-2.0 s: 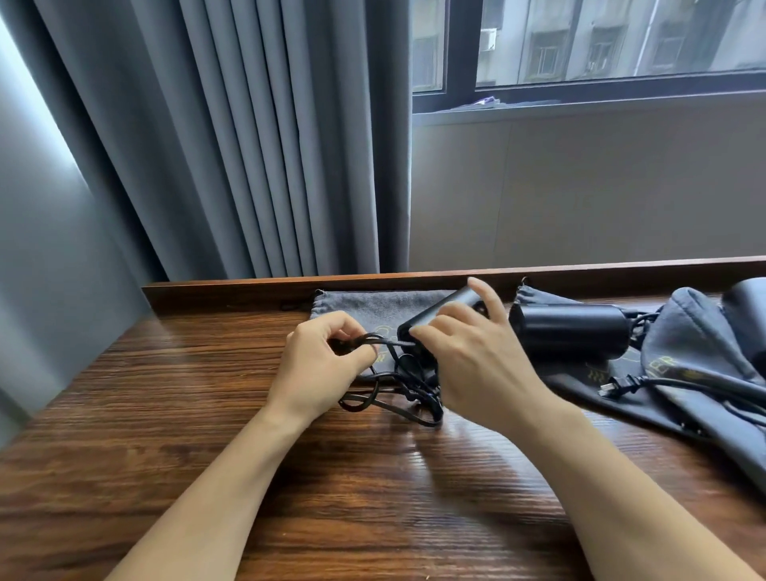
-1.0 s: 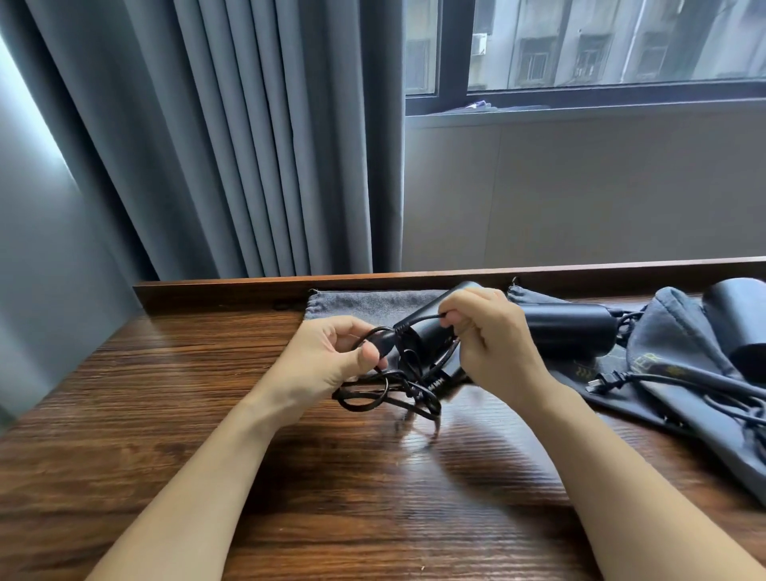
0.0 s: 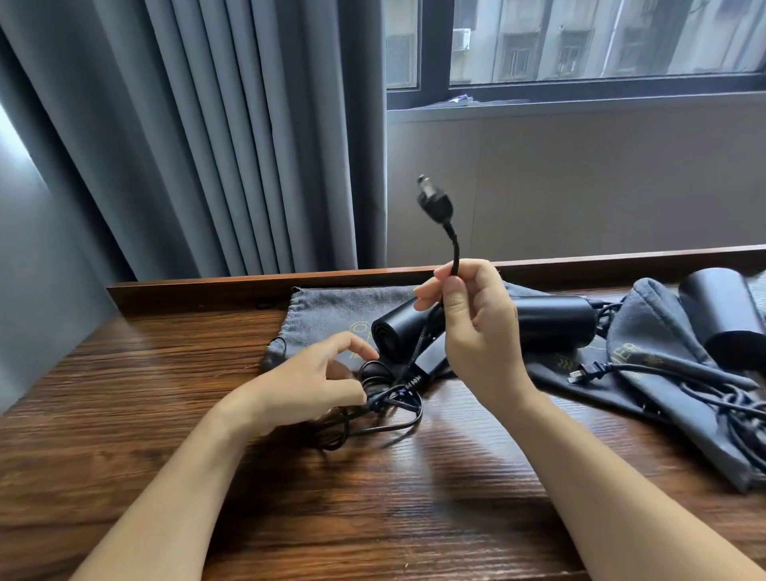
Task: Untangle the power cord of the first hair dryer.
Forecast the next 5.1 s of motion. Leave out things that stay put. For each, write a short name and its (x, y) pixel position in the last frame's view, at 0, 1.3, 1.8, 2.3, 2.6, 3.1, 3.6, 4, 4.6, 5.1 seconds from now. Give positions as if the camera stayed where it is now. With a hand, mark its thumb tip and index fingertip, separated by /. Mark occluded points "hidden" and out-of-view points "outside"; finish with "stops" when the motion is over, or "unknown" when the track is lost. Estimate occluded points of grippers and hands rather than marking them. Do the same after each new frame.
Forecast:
black power cord with plug: (381, 398) (360, 395) (354, 392) (357, 397) (348, 399) (356, 425) (348, 392) (355, 381) (347, 401) (361, 416)
left hand: (363, 397)/(379, 363) (322, 399)/(355, 355) (335, 368)/(339, 364) (326, 388)/(350, 360) (347, 350)/(344, 351) (351, 425)/(322, 432) (314, 399)/(325, 414) (333, 397)/(351, 362) (316, 364)/(347, 371) (346, 395)/(349, 318)
right hand: (452, 277)/(440, 278) (414, 303)/(401, 303) (430, 324)/(418, 327) (400, 342)/(405, 323) (373, 387)/(362, 357) (368, 370)/(365, 366) (380, 358)/(365, 354) (385, 357)/(374, 330) (383, 359)/(358, 327) (369, 388)/(339, 331)

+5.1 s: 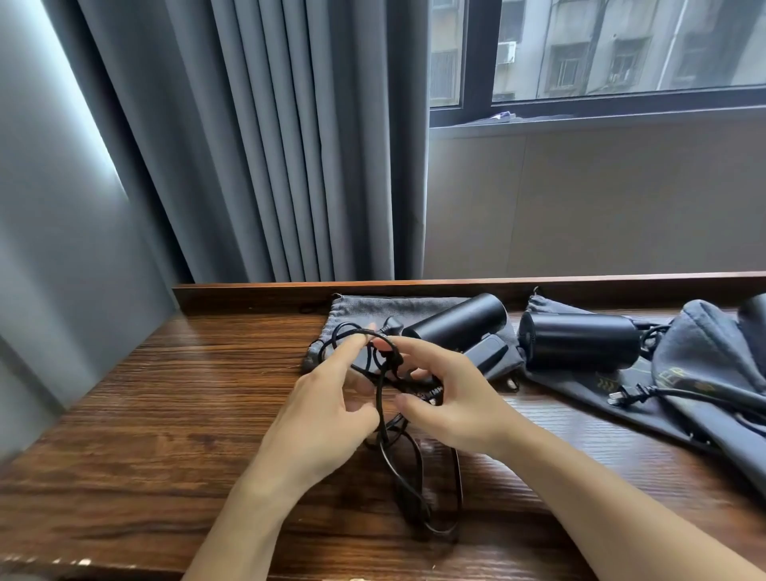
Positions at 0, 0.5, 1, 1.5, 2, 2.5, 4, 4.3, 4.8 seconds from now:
black power cord with plug: (395, 419) (401, 426) (390, 443) (358, 443) (353, 451) (350, 422) (380, 427) (392, 425) (394, 422)
left hand: (382, 399)/(387, 325) (406, 383)/(408, 331) (344, 421)/(386, 397) (313, 411)/(334, 354) (321, 348)/(340, 358) (233, 323)/(242, 325) (312, 375)/(308, 381) (317, 366)/(310, 367) (303, 355)/(308, 358)
right hand: (403, 394)/(378, 338) (411, 357)/(410, 356) (433, 332)/(426, 337) (409, 350)/(411, 359) (425, 337)/(429, 346) (440, 329)/(441, 341) (405, 421)/(385, 398) (387, 408)/(385, 410) (404, 426)/(368, 402)

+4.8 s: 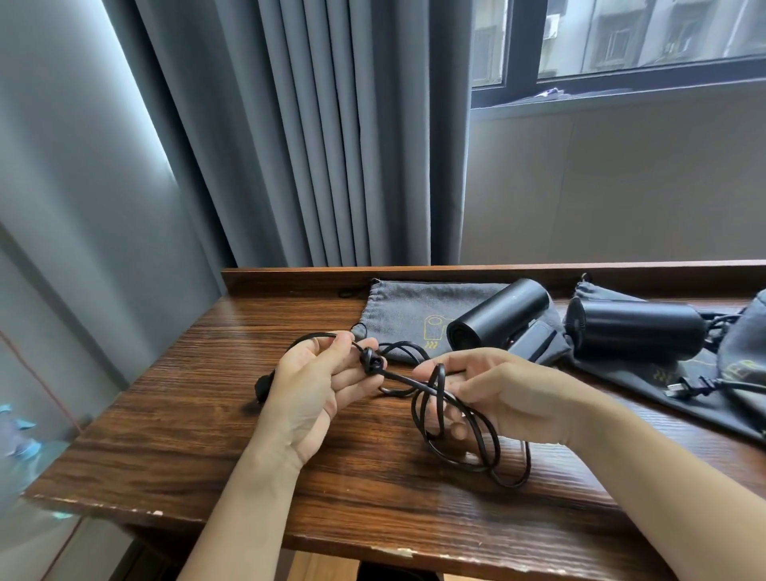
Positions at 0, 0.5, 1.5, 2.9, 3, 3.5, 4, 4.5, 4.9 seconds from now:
left hand: (349, 334)/(354, 337) (362, 335)/(360, 337) (388, 351)/(375, 346) (410, 378)/(398, 379) (413, 379)/(403, 383) (414, 389)/(418, 403) (404, 370)/(423, 379) (435, 386)/(440, 393) (398, 366)/(399, 378)
right hand: (449, 406)/(412, 383) (448, 348)/(421, 374) (441, 391)/(423, 354) (449, 381)/(436, 376) (451, 380)/(432, 368) (443, 401)/(427, 370) (436, 396)/(423, 373) (457, 385)/(445, 367) (474, 403)/(496, 410)

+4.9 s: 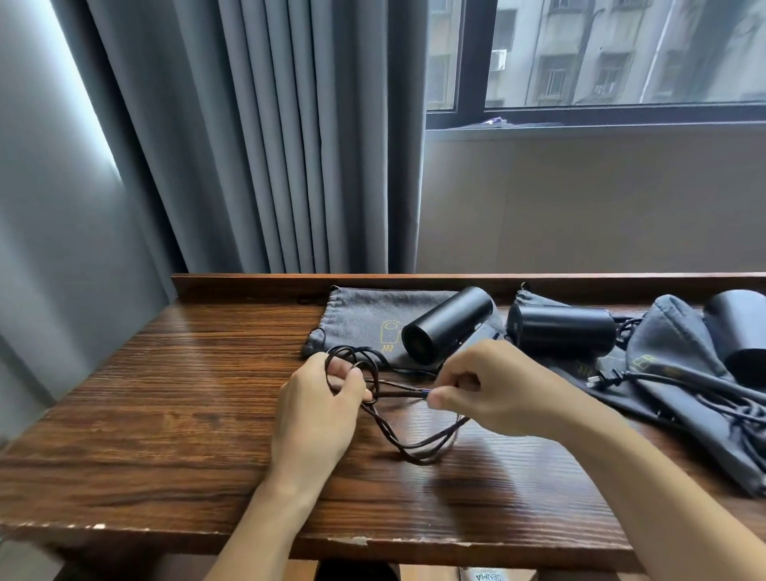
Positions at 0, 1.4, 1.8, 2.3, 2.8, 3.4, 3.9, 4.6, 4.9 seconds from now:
black power cord with plug: (389, 401) (432, 392) (428, 399) (406, 407) (410, 402) (414, 394) (426, 431) (426, 414) (419, 374)
left hand: (355, 365)/(356, 377) (422, 342)/(432, 329) (413, 346)/(419, 343) (395, 342)/(404, 342) (399, 328)/(399, 336) (393, 322)/(400, 342) (408, 354)/(404, 357) (397, 339)/(392, 361) (369, 332)/(371, 351)
right hand: (424, 397)/(444, 404) (428, 303)/(441, 325) (425, 312)/(431, 336) (410, 364)/(425, 361) (423, 344)/(428, 347) (430, 322)/(430, 333) (412, 354)/(442, 365) (424, 334)/(442, 367) (437, 322)/(431, 341)

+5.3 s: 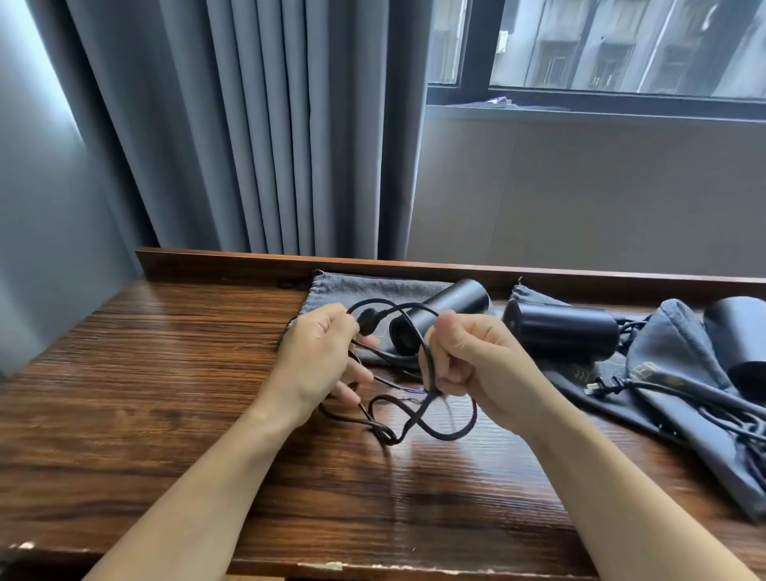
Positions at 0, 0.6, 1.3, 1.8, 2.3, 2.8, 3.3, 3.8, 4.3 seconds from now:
black power cord with plug: (405, 386) (412, 386) (442, 437) (477, 488) (413, 487) (324, 513) (222, 461) (271, 390) (322, 418)
left hand: (345, 322)/(354, 340) (354, 297)/(370, 309) (422, 395)/(424, 374) (396, 450)/(397, 439) (348, 371)/(353, 377) (187, 432)/(245, 419) (33, 408)/(76, 372) (16, 309)/(44, 292) (237, 319)/(235, 327)
right hand: (436, 310)/(439, 370) (463, 283)/(443, 308) (453, 296)/(444, 308) (601, 311)/(612, 352) (643, 462)/(625, 521) outside/(521, 546) (416, 572)/outside (487, 383)/(457, 385) (366, 350)/(334, 359)

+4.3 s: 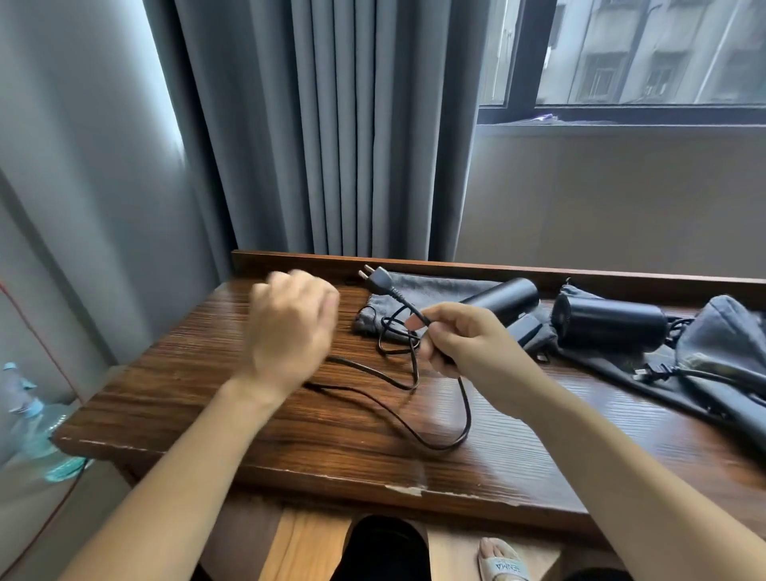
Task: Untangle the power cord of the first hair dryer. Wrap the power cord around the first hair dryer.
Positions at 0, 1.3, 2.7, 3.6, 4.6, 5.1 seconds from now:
black folding hair dryer: (498, 304) (498, 304) (496, 311) (516, 253) (712, 122) (574, 81)
black power cord with plug: (401, 377) (398, 350) (338, 315) (342, 322) (490, 316) (459, 242)
left hand: (335, 296)/(330, 304) (353, 281)/(369, 291) (429, 298)/(425, 313) (416, 290)/(410, 309) (474, 275)/(473, 297) (404, 133)/(399, 171)
right hand: (436, 325)/(411, 330) (478, 292)/(456, 286) (476, 271)/(527, 293) (501, 248)/(517, 266) (698, 126)/(685, 127) (595, 100)/(565, 98)

